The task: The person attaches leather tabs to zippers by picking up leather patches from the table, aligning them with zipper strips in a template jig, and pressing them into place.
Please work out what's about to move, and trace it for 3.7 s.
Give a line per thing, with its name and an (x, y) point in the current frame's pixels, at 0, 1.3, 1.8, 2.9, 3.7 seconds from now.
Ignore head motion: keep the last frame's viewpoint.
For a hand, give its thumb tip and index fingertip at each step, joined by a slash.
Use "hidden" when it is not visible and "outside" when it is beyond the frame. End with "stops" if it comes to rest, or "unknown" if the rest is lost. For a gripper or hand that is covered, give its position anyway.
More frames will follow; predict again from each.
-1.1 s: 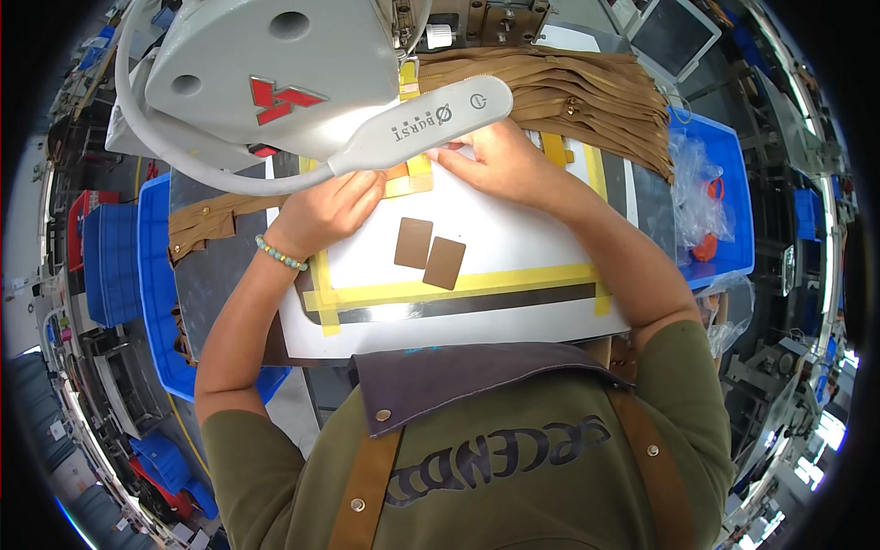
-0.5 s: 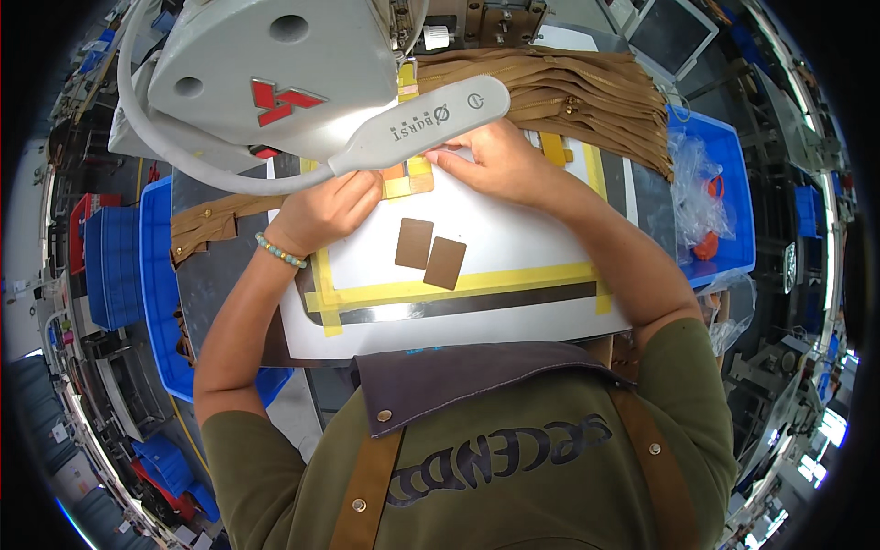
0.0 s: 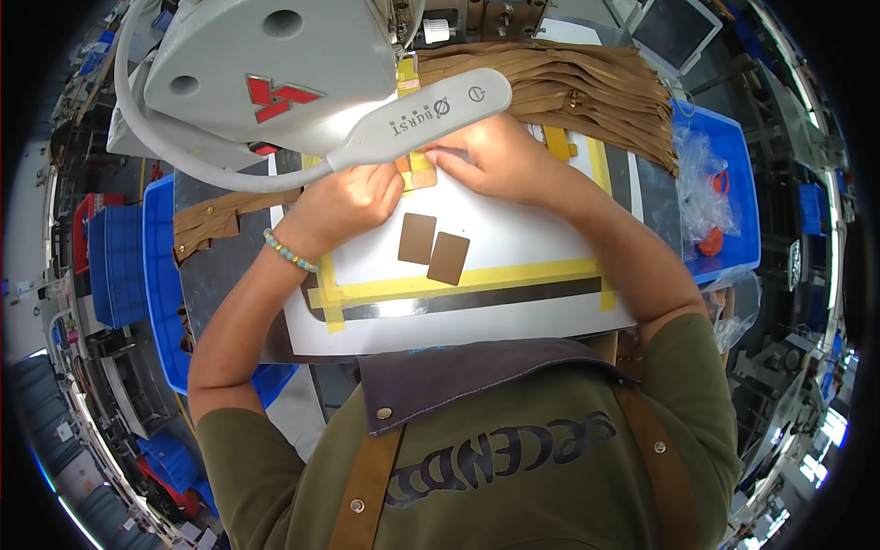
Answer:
brown zipper strip: (437, 148) (395, 167) hidden hidden hidden
right hand: (435, 161)/(423, 152) (429, 180)/(404, 171) (419, 182)/(404, 175) (497, 111)/(490, 97) (529, 65)/(518, 47)

